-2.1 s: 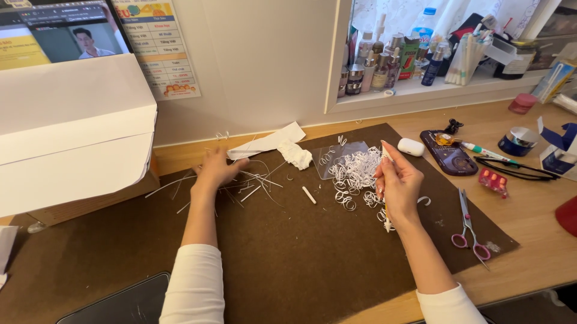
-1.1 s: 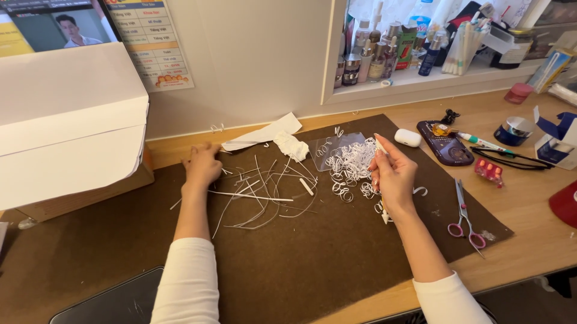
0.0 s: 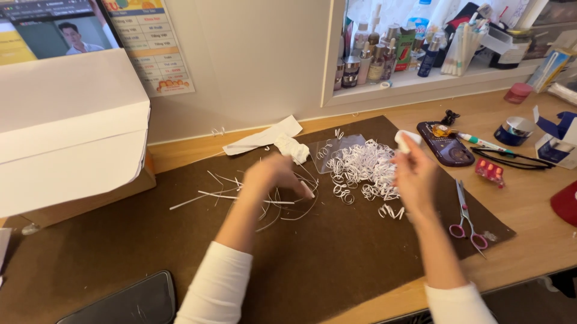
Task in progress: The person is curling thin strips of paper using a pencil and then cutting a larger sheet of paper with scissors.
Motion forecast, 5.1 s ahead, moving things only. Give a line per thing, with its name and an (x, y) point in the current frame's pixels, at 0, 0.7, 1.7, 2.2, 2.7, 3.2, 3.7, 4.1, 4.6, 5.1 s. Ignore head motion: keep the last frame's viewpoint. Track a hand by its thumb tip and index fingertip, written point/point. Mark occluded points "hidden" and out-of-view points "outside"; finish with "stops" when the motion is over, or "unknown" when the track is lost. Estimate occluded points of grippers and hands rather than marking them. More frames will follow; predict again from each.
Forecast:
yellow pencil: (403, 171) (471, 183) (451, 186) stops
pink-handled scissors: (465, 214) (465, 214) (470, 219) (479, 226) (470, 224) (479, 218) (557, 178) (521, 229) (416, 214) (356, 145)
long white paper sheet: (262, 138) (262, 138) (262, 138) (262, 138) (262, 138) (262, 138) (262, 138) (270, 137) (271, 94) (327, 127)
small tight white paper roll: (307, 189) (307, 189) (277, 150) (293, 146) (299, 140) (316, 142) (340, 135) stops
left hand: (308, 198)/(287, 171) (209, 177)/(208, 173) (271, 153)/(267, 160) (290, 146)/(284, 157) (293, 140)/(291, 155) (311, 145)/(308, 148) (271, 123)/(280, 113) (254, 144)/(249, 142) (251, 112)/(245, 102) (308, 149)/(302, 134)
right hand: (399, 154)/(402, 135) (461, 185)/(439, 166) (471, 240)/(481, 243) (481, 250)/(499, 257) (480, 248)/(493, 258) (495, 243)/(508, 243) (572, 207)/outside (487, 260)/(489, 251) (389, 224)/(388, 231) (338, 147)/(335, 162)

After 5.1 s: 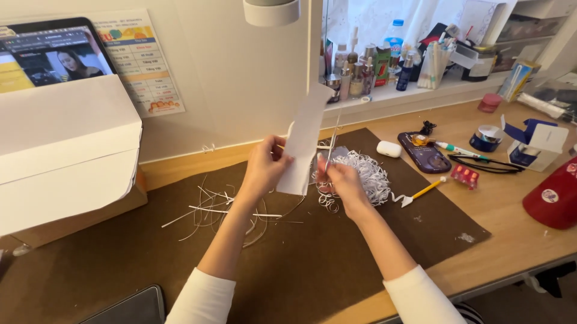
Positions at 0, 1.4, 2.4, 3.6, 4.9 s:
pink-handled scissors: (329, 155) (316, 199) (319, 200) (320, 198) (322, 188)
long white paper sheet: (304, 140) (277, 116) (282, 121) (280, 124) (289, 127)
left hand: (292, 162)/(286, 147) (301, 146)/(296, 151) (308, 150)/(302, 155) (305, 149)/(298, 156) (313, 154)/(310, 159)
right hand: (320, 158)/(319, 172) (312, 213)/(321, 235) (313, 213)/(320, 234) (315, 214)/(325, 233) (316, 202)/(325, 222)

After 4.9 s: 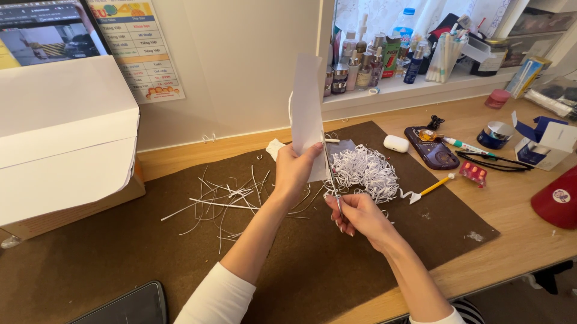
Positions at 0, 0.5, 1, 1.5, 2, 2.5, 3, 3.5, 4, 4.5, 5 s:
pink-handled scissors: (333, 183) (337, 179) (335, 178) (337, 177) (338, 173) (323, 162) (326, 159) (329, 160) (336, 156) (329, 154) (324, 156)
long white paper sheet: (308, 117) (316, 121) (314, 120) (317, 122) (317, 127) (299, 128) (308, 136) (311, 138) (320, 147) (309, 146) (303, 156)
left hand: (325, 146)/(320, 152) (329, 150)/(326, 154) (327, 146)/(324, 150) (328, 148)/(326, 153) (332, 151)/(327, 158) (318, 147)/(308, 154) (326, 153)/(313, 159) (328, 156)/(314, 161) (339, 164)/(322, 166) (329, 161)/(310, 154) (307, 146)/(301, 150)
right hand: (326, 197)/(334, 218) (327, 189)/(334, 211) (327, 193)/(334, 213) (328, 191)/(335, 211) (327, 185)/(335, 206) (316, 171)/(322, 190) (320, 168)/(323, 191) (322, 168)/(326, 190) (328, 162)/(327, 185) (326, 169)/(328, 192) (323, 173)/(326, 196)

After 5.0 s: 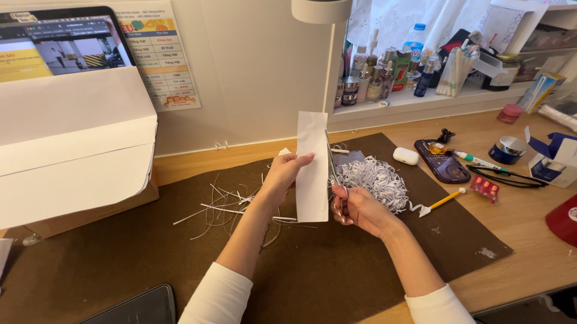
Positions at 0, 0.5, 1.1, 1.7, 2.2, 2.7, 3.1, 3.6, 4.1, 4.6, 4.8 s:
pink-handled scissors: (333, 167) (336, 170) (335, 170) (338, 171) (343, 167) (334, 170) (345, 165) (343, 164) (348, 166) stops
long white paper sheet: (312, 167) (318, 173) (319, 176) (320, 180) (319, 181) (313, 176) (324, 185) (324, 183) (320, 186) (326, 177) (318, 167)
left hand: (316, 157)/(310, 161) (320, 165)/(320, 170) (319, 169)/(317, 172) (323, 175)/(319, 177) (322, 176)/(319, 178) (318, 171)/(316, 174) (327, 177)/(323, 181) (329, 178)/(326, 181) (325, 180)/(322, 181) (327, 169)/(322, 173) (318, 160)/(316, 164)
right hand: (332, 184)/(334, 206) (331, 182)/(329, 205) (328, 182)/(327, 206) (329, 178)/(326, 201) (341, 173)/(332, 201) (336, 178)/(326, 210) (339, 169)/(330, 200) (336, 174)/(332, 201) (341, 173)/(339, 198) (335, 182)/(333, 195) (337, 187)/(335, 191)

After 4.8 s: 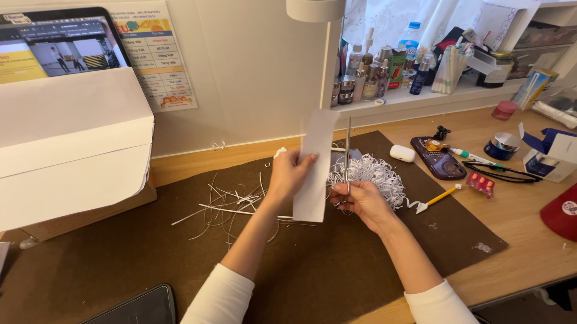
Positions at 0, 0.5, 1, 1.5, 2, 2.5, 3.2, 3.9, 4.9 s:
pink-handled scissors: (347, 160) (356, 157) (351, 158) (335, 173) (337, 185) (332, 186) (339, 197) (336, 199) (333, 200)
long white paper sheet: (316, 166) (329, 168) (323, 157) (316, 159) (293, 130) (287, 133) (297, 143) (290, 131) (299, 133)
left hand: (315, 158)/(313, 163) (341, 173)/(333, 179) (333, 170)/(325, 174) (325, 174)/(316, 176) (308, 149)/(299, 148) (309, 146)/(299, 145) (309, 155)/(304, 146) (314, 153)/(302, 144) (319, 160)/(309, 151)
right hand: (335, 185)/(333, 189) (341, 180)/(340, 182) (337, 184)/(337, 186) (330, 187)/(334, 198) (333, 198)/(334, 225) (329, 202)/(333, 228) (335, 214)/(341, 242) (338, 222)/(341, 245) (335, 224)/(343, 248)

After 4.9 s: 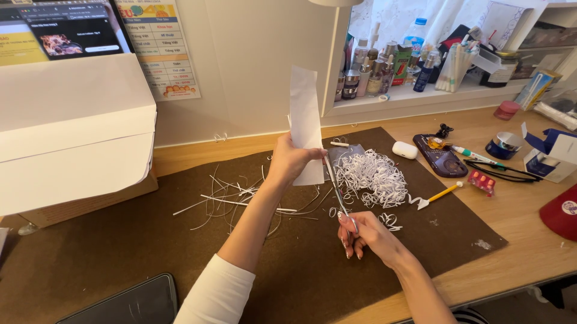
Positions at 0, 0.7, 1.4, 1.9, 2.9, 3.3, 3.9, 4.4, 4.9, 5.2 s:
long white paper sheet: (306, 126) (305, 126) (305, 124) (304, 124) (299, 117) stops
left hand: (325, 153)/(314, 144) (322, 150)/(314, 141) (323, 149)/(314, 138) (323, 149)/(313, 138) (319, 141)/(307, 132) stops
right hand: (340, 217)/(347, 242) (341, 217)/(348, 242) (341, 217)/(350, 241) (341, 216)/(349, 241) (344, 215)/(356, 234) stops

